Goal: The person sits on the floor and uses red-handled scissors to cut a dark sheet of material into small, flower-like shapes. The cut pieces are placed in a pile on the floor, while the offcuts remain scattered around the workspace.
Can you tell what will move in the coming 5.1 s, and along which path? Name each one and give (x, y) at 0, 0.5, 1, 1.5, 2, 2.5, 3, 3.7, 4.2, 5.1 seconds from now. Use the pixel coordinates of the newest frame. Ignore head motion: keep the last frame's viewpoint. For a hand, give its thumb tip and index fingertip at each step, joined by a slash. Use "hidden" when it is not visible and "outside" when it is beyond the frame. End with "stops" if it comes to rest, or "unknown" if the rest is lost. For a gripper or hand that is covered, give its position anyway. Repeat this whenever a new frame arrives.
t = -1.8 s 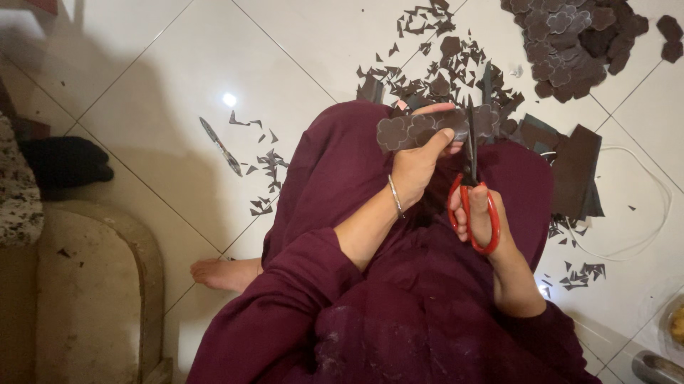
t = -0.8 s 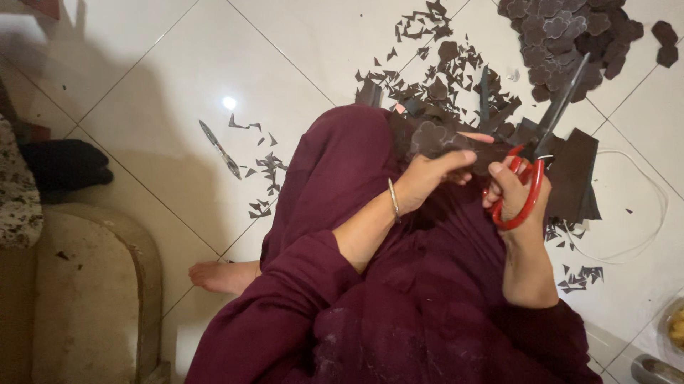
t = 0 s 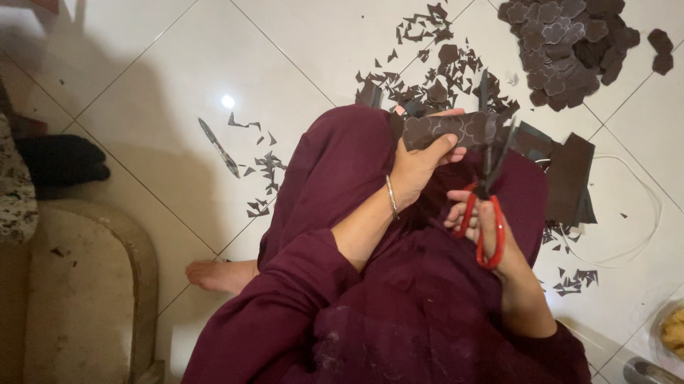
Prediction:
red-handled scissors: (483, 190) (471, 182) (473, 183) (475, 186) (474, 184) (472, 182) (471, 182) (470, 183) (510, 161) (475, 184)
dark material with traced flowers: (451, 130) (457, 136) (455, 136) (455, 137) (456, 139) (450, 138) (448, 139) (441, 139) (460, 151) (462, 127)
left hand: (453, 136)/(459, 114) (462, 145)/(467, 118) (460, 143)/(460, 117) (460, 144)/(458, 118) (461, 147)/(460, 123) (459, 145)/(459, 121) (460, 146)/(459, 123) (458, 147)/(457, 124) (470, 158)/(484, 149) (455, 135)/(458, 110)
right hand: (487, 199)/(454, 194) (471, 195)/(446, 188) (492, 200)/(444, 192) (494, 201)/(447, 203) (492, 195)/(443, 197) (491, 192)/(441, 199) (493, 192)/(440, 202) (490, 192)/(444, 208) (477, 175)/(474, 180) (472, 198)/(450, 191)

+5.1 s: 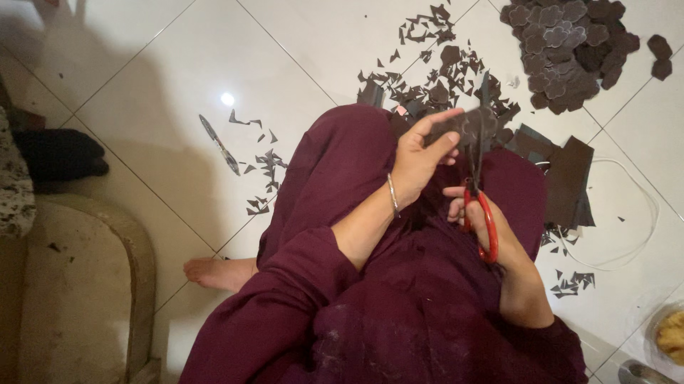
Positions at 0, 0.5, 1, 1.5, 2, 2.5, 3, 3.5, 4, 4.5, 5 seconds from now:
dark material with traced flowers: (463, 128) (471, 140) (468, 140) (468, 141) (460, 139) (454, 138) stops
left hand: (456, 137)/(459, 111) (465, 146)/(460, 120) (463, 147)/(460, 123) (464, 148)/(463, 126) (464, 146)/(460, 123) (462, 146)/(459, 124) (454, 139)/(447, 123) (459, 142)/(447, 123) stops
right hand: (471, 199)/(449, 192) (483, 202)/(444, 193) (490, 206)/(444, 205) (492, 199)/(442, 204) (485, 197)/(441, 207) (484, 193)/(446, 213) (478, 187)/(450, 185) (458, 198)/(441, 185) (476, 203)/(437, 194) (477, 203)/(438, 206) (476, 201)/(444, 209)

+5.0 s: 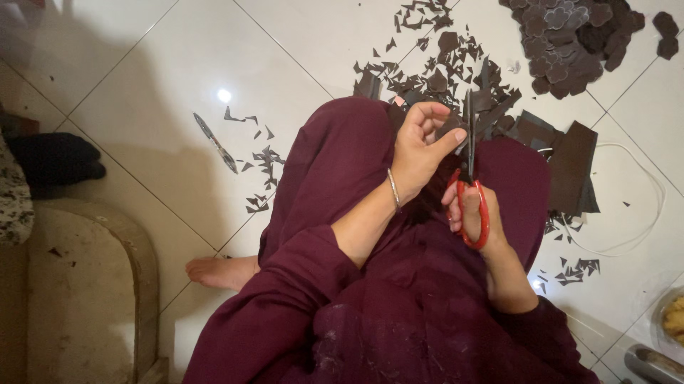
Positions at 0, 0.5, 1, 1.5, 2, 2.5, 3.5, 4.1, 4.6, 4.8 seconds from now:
red-handled scissors: (469, 177) (482, 173) (477, 173) (480, 174) (491, 172) (491, 178) (491, 182) (484, 182) (490, 173) (511, 159)
dark material with traced flowers: (452, 128) (454, 130) (455, 135) (457, 133) (464, 136) (463, 139) (464, 142) (463, 141) (467, 142) (471, 152)
left hand: (459, 133)/(447, 112) (462, 138)/(463, 112) (468, 142)/(465, 117) (463, 143)/(454, 119) (461, 137)/(465, 127) (469, 146)/(468, 138) (469, 148)/(466, 141) (467, 143)/(465, 140) (464, 140)/(466, 139) (465, 149)/(467, 142)
right hand: (478, 191)/(446, 200) (480, 187)/(457, 179) (483, 192)/(448, 180) (494, 180)/(455, 193) (492, 190)/(462, 182) (485, 198)/(466, 185) (492, 203)/(470, 198) (490, 198)/(470, 206) (487, 189)/(467, 192) (489, 176)/(482, 172)

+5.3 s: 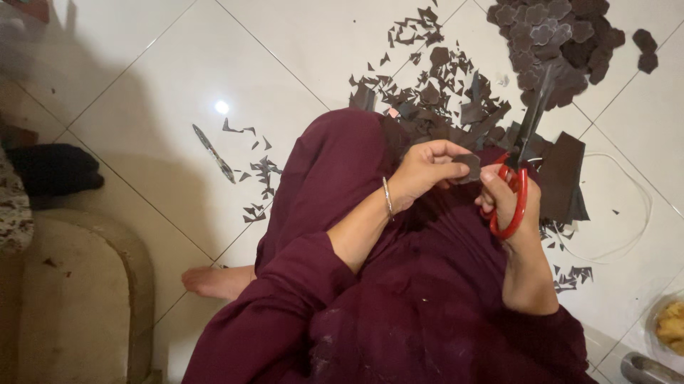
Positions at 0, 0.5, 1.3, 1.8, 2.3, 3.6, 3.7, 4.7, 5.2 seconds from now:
red-handled scissors: (515, 161) (514, 164) (514, 168) (513, 166) (538, 163) (535, 168) (532, 169) (585, 103) (497, 90)
dark material with traced flowers: (466, 167) (470, 167) (473, 164) (475, 175) (479, 177) (470, 179) (470, 182) hidden hidden
left hand: (464, 168)/(469, 158) (464, 152)/(467, 168) (466, 173)/(468, 165) (469, 167)/(469, 172) (458, 175)/(480, 167) (454, 171)/(466, 171) (456, 169)/(470, 170) (428, 143)/(431, 133) (426, 143)/(426, 133)
right hand: (486, 173)/(481, 177) (485, 175)/(484, 177) (482, 178)/(482, 180) (482, 179)/(484, 184) (496, 181)/(499, 169) (486, 181)/(493, 176) (483, 183)/(493, 177) (540, 116)/(547, 111) (473, 100)/(493, 84)

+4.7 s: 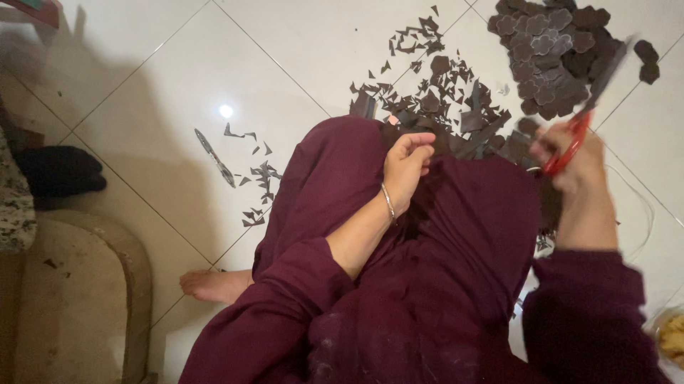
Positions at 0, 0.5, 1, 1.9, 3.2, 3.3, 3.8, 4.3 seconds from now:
red-handled scissors: (586, 113) (498, 99) (445, 115) (460, 98) (519, 164) (509, 167) (465, 186) (465, 189)
small dark flower piece: hidden hidden hidden hidden (469, 160) (458, 151) (455, 145) (452, 147)
left hand: (428, 150)/(431, 140) (426, 150)/(427, 140) (429, 156)/(430, 144) (436, 150)/(433, 139) (464, 160)/(463, 156) (458, 154)/(457, 145) (457, 153)/(454, 140) (456, 154)/(456, 149)
right hand: (541, 125)/(548, 120) (474, 108)/(494, 92) (447, 124)/(452, 117) (440, 109)/(457, 98) (491, 169)/(489, 173) (493, 174)/(482, 178) (463, 200)/(441, 196) (472, 210)/(438, 192)

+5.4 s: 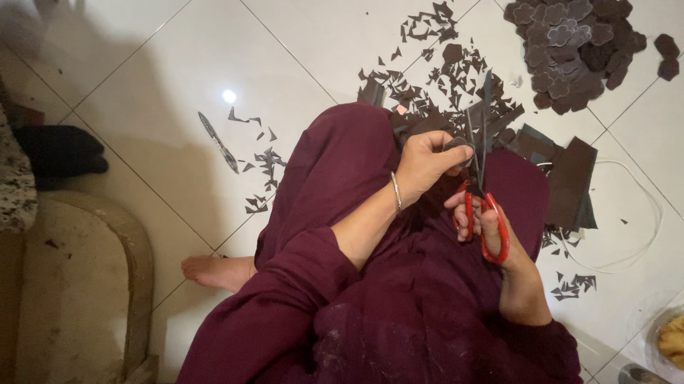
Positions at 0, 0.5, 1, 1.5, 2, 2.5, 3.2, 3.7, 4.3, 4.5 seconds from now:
red-handled scissors: (478, 190) (477, 192) (483, 107) (454, 112) (548, 122) (523, 154) (478, 182) stops
small dark flower piece: (457, 149) (456, 151) (426, 145) (420, 149) hidden hidden hidden hidden hidden hidden
small dark flower piece: hidden hidden hidden hidden (474, 153) (462, 144) (466, 138) (468, 143) stops
left hand: (467, 149)/(462, 155) (466, 151)/(464, 155) (420, 133)/(428, 129) (425, 126)/(421, 140) (465, 137)/(466, 158) (460, 138)/(458, 139) (469, 140)/(465, 137) (474, 143)/(461, 143) stops
right hand: (496, 214)/(451, 205) (501, 210)/(459, 217) (462, 123)/(477, 114) (446, 115)/(456, 111) (491, 150)/(513, 142) (504, 164)/(496, 158) (477, 193)/(452, 189) (486, 200)/(447, 193) (487, 203)/(450, 198) (492, 205)/(458, 201)

